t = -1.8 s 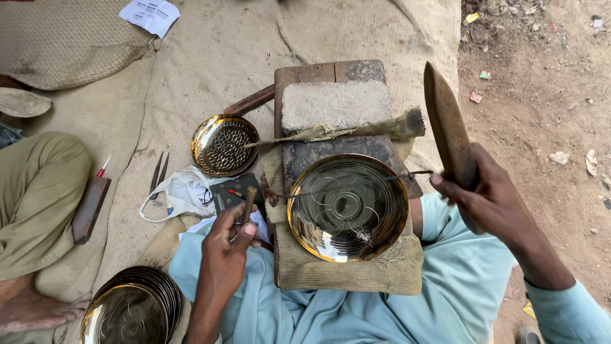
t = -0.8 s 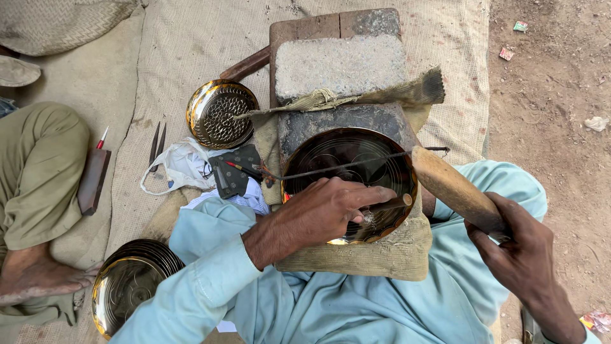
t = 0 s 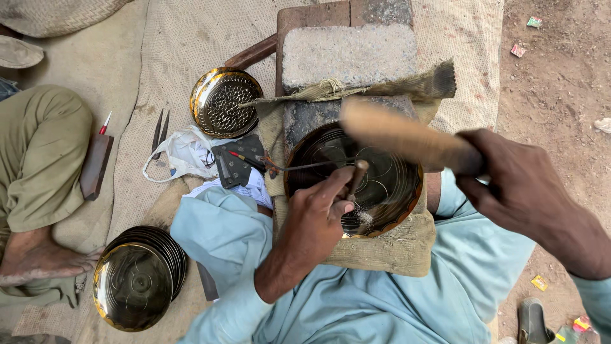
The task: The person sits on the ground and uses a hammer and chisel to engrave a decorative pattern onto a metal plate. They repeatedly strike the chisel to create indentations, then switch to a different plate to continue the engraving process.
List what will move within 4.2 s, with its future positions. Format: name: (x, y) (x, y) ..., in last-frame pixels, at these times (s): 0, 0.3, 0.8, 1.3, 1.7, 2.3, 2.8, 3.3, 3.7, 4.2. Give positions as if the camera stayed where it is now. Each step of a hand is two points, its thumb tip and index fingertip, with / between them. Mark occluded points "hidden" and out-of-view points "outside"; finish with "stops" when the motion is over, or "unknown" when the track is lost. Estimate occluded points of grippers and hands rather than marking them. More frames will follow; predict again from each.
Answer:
wooden mallet stick: (425, 145) (393, 145) (324, 123) (370, 139) (363, 136) (351, 143) (419, 118) (465, 172) (470, 141) (419, 165)
small wooden-handled chisel: (355, 183) (324, 193) (312, 194) (325, 191) (325, 188) (325, 190) (352, 180) (382, 186) (376, 180) (366, 187)
left hand: (346, 202)/(356, 169) (340, 205)/(326, 188) (338, 202)/(315, 194) (341, 206)/(324, 185) (343, 206)/(325, 186) (347, 202)/(322, 184) (357, 201)/(351, 165) (366, 202)/(388, 170) (362, 200)/(378, 166) (358, 201)/(368, 169)
right hand: (458, 179)/(459, 143) (433, 152)/(426, 120) (396, 142)/(379, 106) (413, 150)/(395, 108) (415, 164)/(400, 117) (412, 148)/(390, 100) (471, 155)/(460, 121) (485, 195)/(494, 171) (475, 176)/(478, 145) (467, 189)/(464, 150)

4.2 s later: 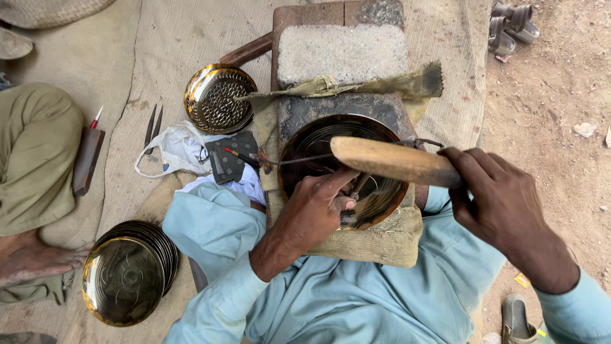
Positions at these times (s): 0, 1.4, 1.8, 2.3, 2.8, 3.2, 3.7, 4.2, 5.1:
wooden mallet stick: (411, 164) (386, 146) (360, 145) (370, 143) (424, 139) (452, 168) (415, 124) (381, 99) (448, 96)
small wooden-handled chisel: (360, 184) (331, 181) (314, 192) (327, 186) (326, 157) (376, 171) (355, 156) (337, 154) (344, 156)
left hand: (352, 198)/(361, 167) (339, 193)/(327, 164) (332, 194)/(308, 182) (338, 192)/(320, 172) (343, 182)/(341, 147) (348, 183)/(388, 155) (345, 175)/(358, 135) (342, 173)/(335, 139) (352, 175)/(348, 133)
right hand: (456, 187)/(453, 149) (446, 158)/(438, 130) (395, 159)/(382, 116) (408, 148)/(395, 116) (457, 175)/(466, 154) (449, 199)/(477, 180) (448, 158)/(459, 134) (446, 138)/(443, 112) (461, 165)/(470, 124)

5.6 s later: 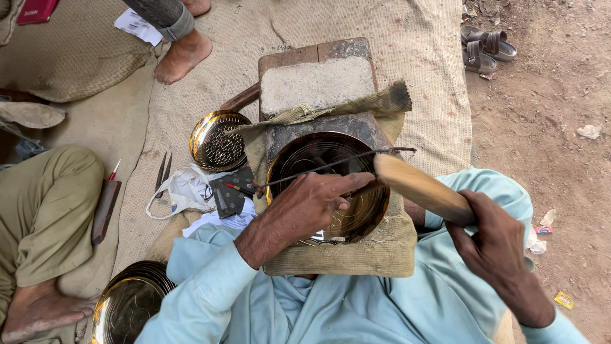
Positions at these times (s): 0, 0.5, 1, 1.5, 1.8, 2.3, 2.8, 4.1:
wooden mallet stick: (430, 194) (436, 185) (398, 154) (349, 145) (313, 146) (344, 148) (412, 169) (378, 134)
small wooden-handled chisel: (361, 190) (350, 177) (343, 178) (310, 190) (301, 192) (314, 187) (349, 186) (316, 196)
left hand: (342, 202)/(372, 172) (336, 193)/(361, 161) (331, 194)/(347, 161) (327, 197)/(305, 176) (324, 200)/(298, 186) (334, 200)/(308, 175) (341, 203)/(347, 167) (336, 201)/(305, 183)
right hand: (447, 218)/(460, 196) (455, 214)/(462, 188) (443, 171)/(440, 144) (396, 155)/(380, 120) (379, 161)/(359, 124) (413, 151)/(403, 129) (450, 190)/(454, 175) (412, 145)/(394, 109)

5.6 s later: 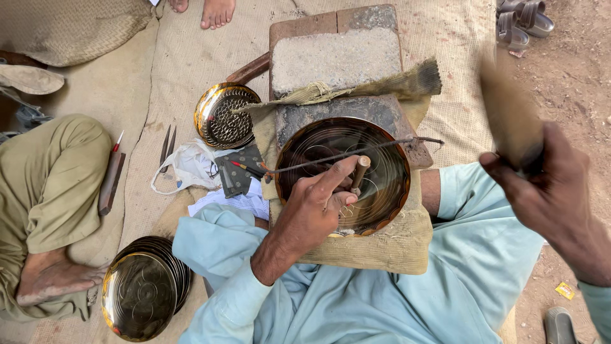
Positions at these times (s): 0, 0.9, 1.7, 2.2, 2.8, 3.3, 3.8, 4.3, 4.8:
wooden mallet stick: (514, 119) (451, 115) (399, 121) (384, 118) (449, 147) (514, 184) (497, 247) (421, 136) (430, 157)
small wooden-handled chisel: (359, 176) (355, 178) (326, 192) (328, 187) (354, 182) (387, 189) (401, 227) (263, 196) (317, 186)
brass plate with floral engraving: (343, 176) (343, 176) (343, 176) (343, 176) (343, 176) (343, 176) (343, 176) (335, 188) (338, 180)
left hand: (352, 194)/(357, 154) (354, 199)/(354, 154) (345, 200)/(317, 180) (348, 196)/(320, 173) (360, 197)/(348, 157) (369, 205)/(392, 166) (370, 227)/(422, 219) (284, 223)/(263, 189) (326, 205)/(316, 170)
right hand: (490, 167)/(508, 139) (477, 148)/(482, 111) (447, 128)/(411, 94) (430, 119)/(402, 90) (505, 160)/(511, 131) (511, 210)/(525, 181) (490, 241)/(510, 230) (415, 179)/(439, 172) (430, 204)/(444, 177)

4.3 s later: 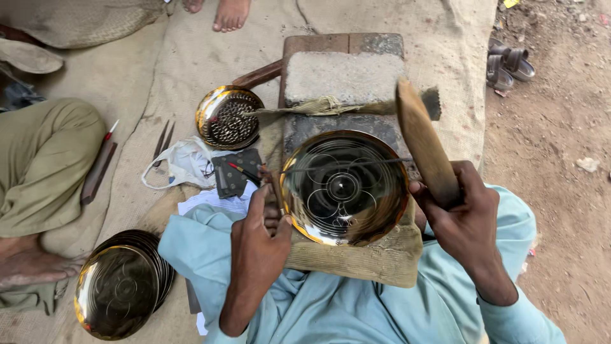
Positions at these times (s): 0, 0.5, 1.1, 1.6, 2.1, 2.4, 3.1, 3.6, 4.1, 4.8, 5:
wooden mallet stick: (428, 151) (431, 172) (437, 138) (420, 171) (487, 238) (448, 199) (408, 152) (483, 250) (463, 225) (507, 258) (494, 264)
small wooden-handled chisel: (268, 186) (326, 184) (340, 178) (344, 195) (390, 208) (378, 194) (328, 186) (398, 216) (384, 183) (392, 202) (395, 212)
brass plate with floral engraving: (344, 187) (351, 177) stops
left hand: (286, 216)/(269, 180) (332, 203)/(327, 168) (336, 204)/(337, 163) (347, 201)/(341, 161) (359, 207)/(405, 195) (355, 203)/(386, 175) (344, 193)/(322, 169) (367, 208)/(413, 206) (361, 202)/(389, 172) (363, 208)/(407, 192) (359, 209)/(410, 204)
right hand: (417, 190)/(439, 186) (426, 216)/(441, 192) (465, 176)/(462, 149) (472, 180)/(469, 148) (456, 251)/(483, 242) (481, 226)/(495, 196) (484, 159)/(461, 130) (478, 256)/(492, 243) (456, 256)/(483, 236) (466, 274)/(497, 253) (449, 274)/(481, 258)

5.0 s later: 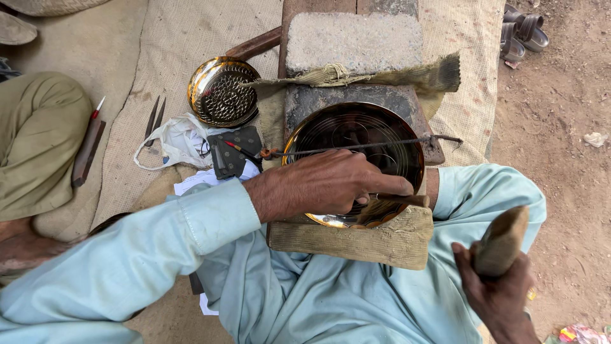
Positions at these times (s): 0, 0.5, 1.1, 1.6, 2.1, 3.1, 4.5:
wooden mallet stick: (499, 246) (473, 236) (465, 167) (380, 85) (352, 113) (370, 89) (419, 104)
small wooden-handled chisel: (399, 199) (398, 209) (381, 166) (324, 156) (311, 167) (324, 158) (341, 166)
left hand: (361, 197)/(416, 190) (353, 194)/(416, 203) (353, 181)/(388, 153) (335, 175)/(321, 144) (334, 172)/(313, 164) (339, 176)/(321, 149) (351, 175)/(331, 146)
right hand: (453, 257)/(485, 240) (451, 250)/(476, 239) (474, 204)/(495, 167) (443, 137)/(429, 94) (412, 122)/(380, 80) (443, 105)/(416, 64) (476, 111)/(450, 63)

